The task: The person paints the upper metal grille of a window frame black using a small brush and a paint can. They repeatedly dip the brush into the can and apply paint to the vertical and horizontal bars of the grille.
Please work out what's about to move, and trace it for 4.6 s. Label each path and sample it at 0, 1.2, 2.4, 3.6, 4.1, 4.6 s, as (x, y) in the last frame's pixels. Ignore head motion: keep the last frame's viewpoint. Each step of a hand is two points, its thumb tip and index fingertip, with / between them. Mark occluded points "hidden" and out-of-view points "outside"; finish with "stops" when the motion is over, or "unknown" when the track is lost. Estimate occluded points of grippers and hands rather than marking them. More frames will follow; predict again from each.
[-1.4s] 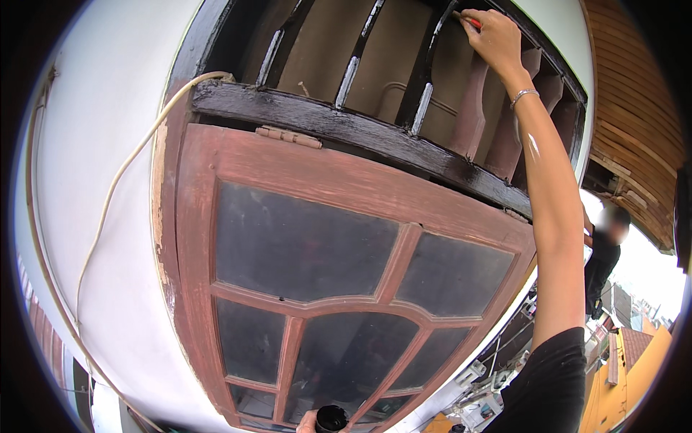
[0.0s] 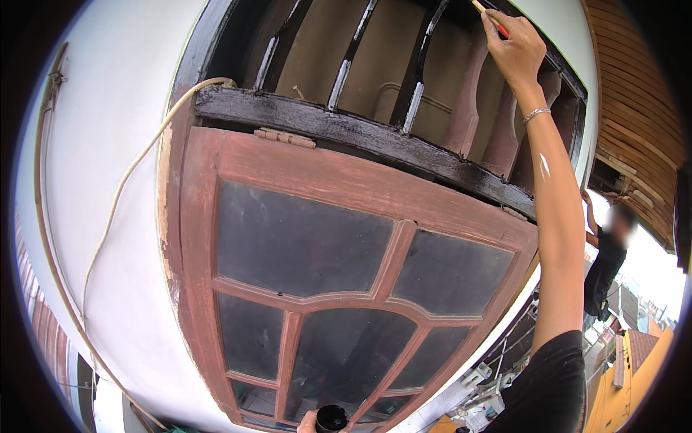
small paintbrush with red-tipped wooden handle: (484, 12) (484, 6) (502, 14) hidden hidden (488, 54)
small cup of black paint: (331, 419) (328, 424) (317, 428) outside outside outside
left hand: (347, 425)/(329, 413) (345, 431)/(328, 420) outside/(320, 420) outside/(301, 427) outside/(285, 432) outside
right hand: (483, 16)/(485, 11) (487, 9)/(489, 3) (504, 11)/(508, 14) unknown

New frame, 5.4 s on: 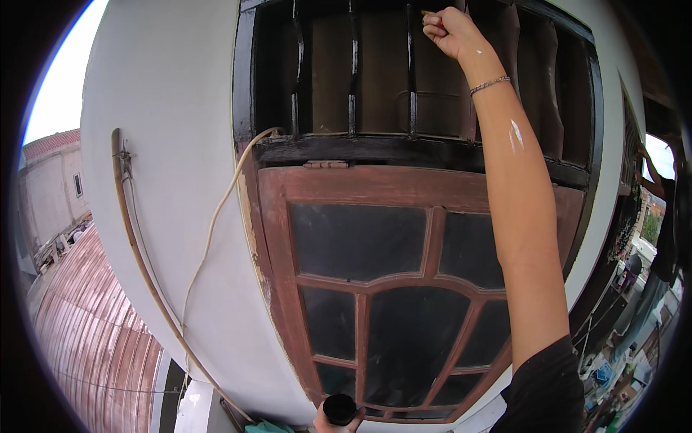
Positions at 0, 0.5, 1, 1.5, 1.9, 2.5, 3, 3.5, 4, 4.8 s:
small paintbrush with red-tipped wooden handle: (431, 15) (445, 18) (439, 18) (438, 14) (438, 9) (446, 12) (444, 9) (443, 12) (442, 14) (441, 21)
right hand: (438, 16)/(429, 12) (446, 23)/(439, 22) (447, 23)/(439, 19) (440, 19)/(434, 15) (442, 13)/(437, 11) (444, 17)/(435, 12) (446, 7)/(435, 2) (447, 10)/(435, 4) (447, 15)/(433, 11) (446, 25)/(439, 22)

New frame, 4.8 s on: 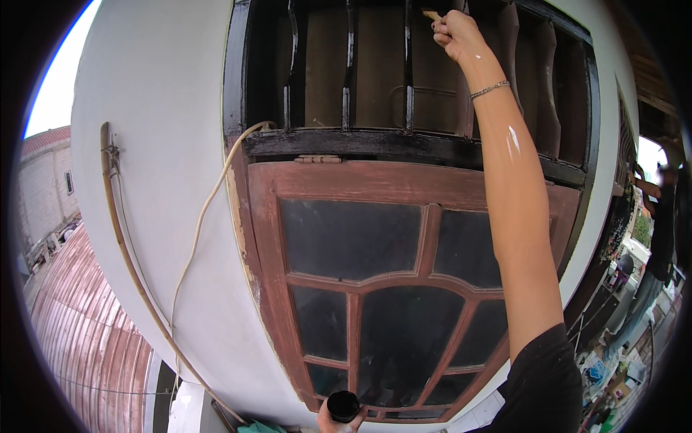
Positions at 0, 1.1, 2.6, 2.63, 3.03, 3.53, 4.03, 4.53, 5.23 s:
small paintbrush with red-tipped wooden handle: (435, 17) (422, 11) (424, 19) (423, 19) (425, 18) (439, 24) (462, 8) (447, 4) (535, 62)
left hand: (363, 411)/(343, 396) (365, 409)/(344, 392) (362, 411)/(343, 395) (362, 411)/(343, 396) (358, 408)/(342, 396) (361, 408)/(344, 393) (363, 412)/(346, 396) (368, 415)/(351, 401) (371, 421)/(358, 407)
right hand: (439, 22)/(432, 19) (434, 21)/(431, 27) (427, 30)/(421, 28) (428, 32)/(422, 30) (426, 28)/(422, 23) (439, 34)/(434, 28) (457, 21)/(451, 19) (441, 16)/(440, 15) (541, 102)/(533, 80)

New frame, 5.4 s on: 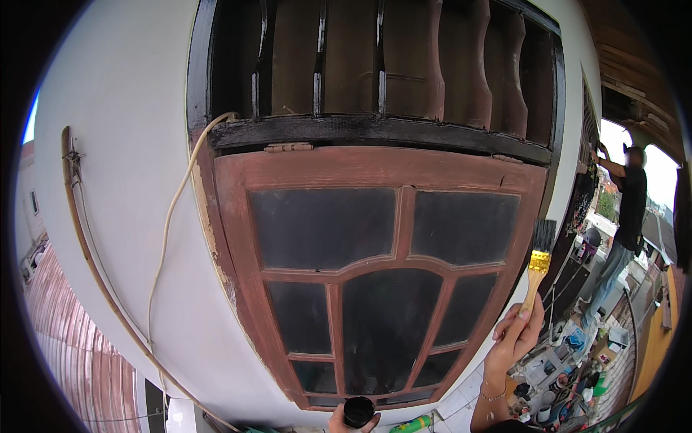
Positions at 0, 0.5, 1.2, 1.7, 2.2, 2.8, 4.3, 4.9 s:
small paintbrush with red-tipped wooden handle: (535, 276) (507, 384) (524, 388) (519, 390) (498, 396) (471, 394) stops
small cup of black paint: (358, 412) (405, 410) (440, 409) (448, 409) (451, 407) (450, 404) (437, 395) (432, 394)
left hand: (376, 415)/(361, 403) (415, 418)/(399, 397) (450, 418)/(440, 400) (461, 412)/(452, 399) (459, 413)/(454, 394) (455, 407)/(449, 390) (449, 401)/(436, 385) (444, 398)/(433, 386)
right hand: (525, 312)/(531, 290) (526, 380)/(516, 389) (548, 386)/(535, 390) (543, 386)/(534, 387) (511, 393)/(509, 392) (470, 394)/(475, 389) (484, 403)/(482, 397) (482, 397)/(485, 385)

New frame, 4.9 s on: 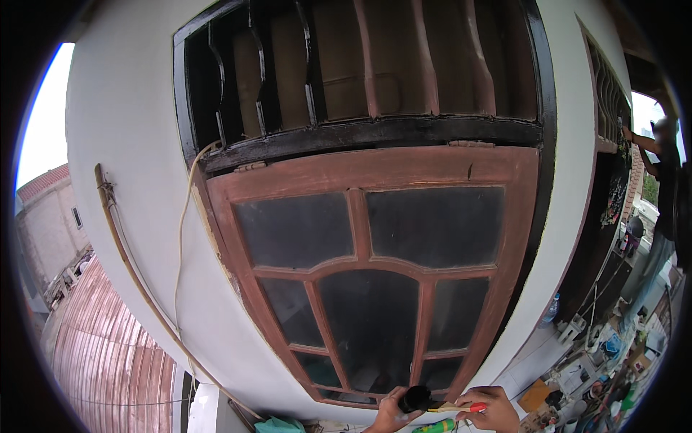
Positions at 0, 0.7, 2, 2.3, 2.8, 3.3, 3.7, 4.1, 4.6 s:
small paintbrush with red-tipped wooden handle: (446, 407) (440, 391) hidden outside outside hidden hidden hidden hidden
small cup of black paint: (415, 399) (411, 397) (348, 400) stops
left hand: (427, 406)/(417, 391) (422, 405)/(412, 389) (360, 407)/(350, 394) stops
right hand: (454, 415)/(458, 403) (449, 388)/(451, 385) outside outside outside outside outside outside outside

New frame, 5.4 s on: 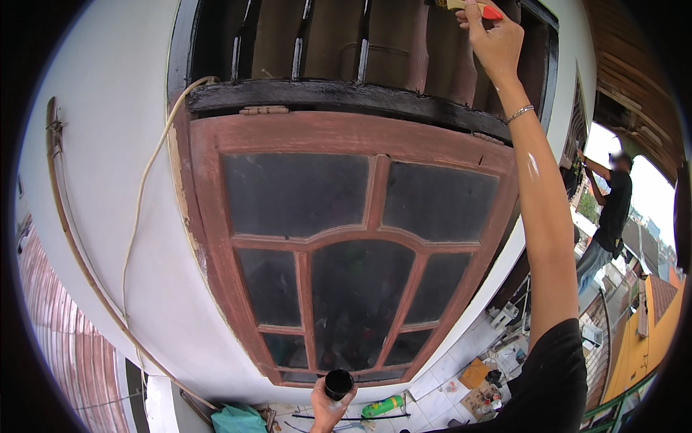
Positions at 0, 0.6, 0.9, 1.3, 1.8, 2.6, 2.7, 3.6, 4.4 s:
small paintbrush with red-tipped wooden handle: (462, 5) (444, 12) (434, 11) (443, 23) (459, 18) (458, 28) (457, 22) (464, 26) (465, 26)
right hand: outside/(463, 3) (438, 3)/(439, 2) (435, 11)/(437, 0) (439, 30)/(438, 15) (479, 11)/(467, 18) (458, 33)/(457, 22) (456, 26)/(455, 16) (473, 25)/(466, 24) (461, 27)/(459, 21)

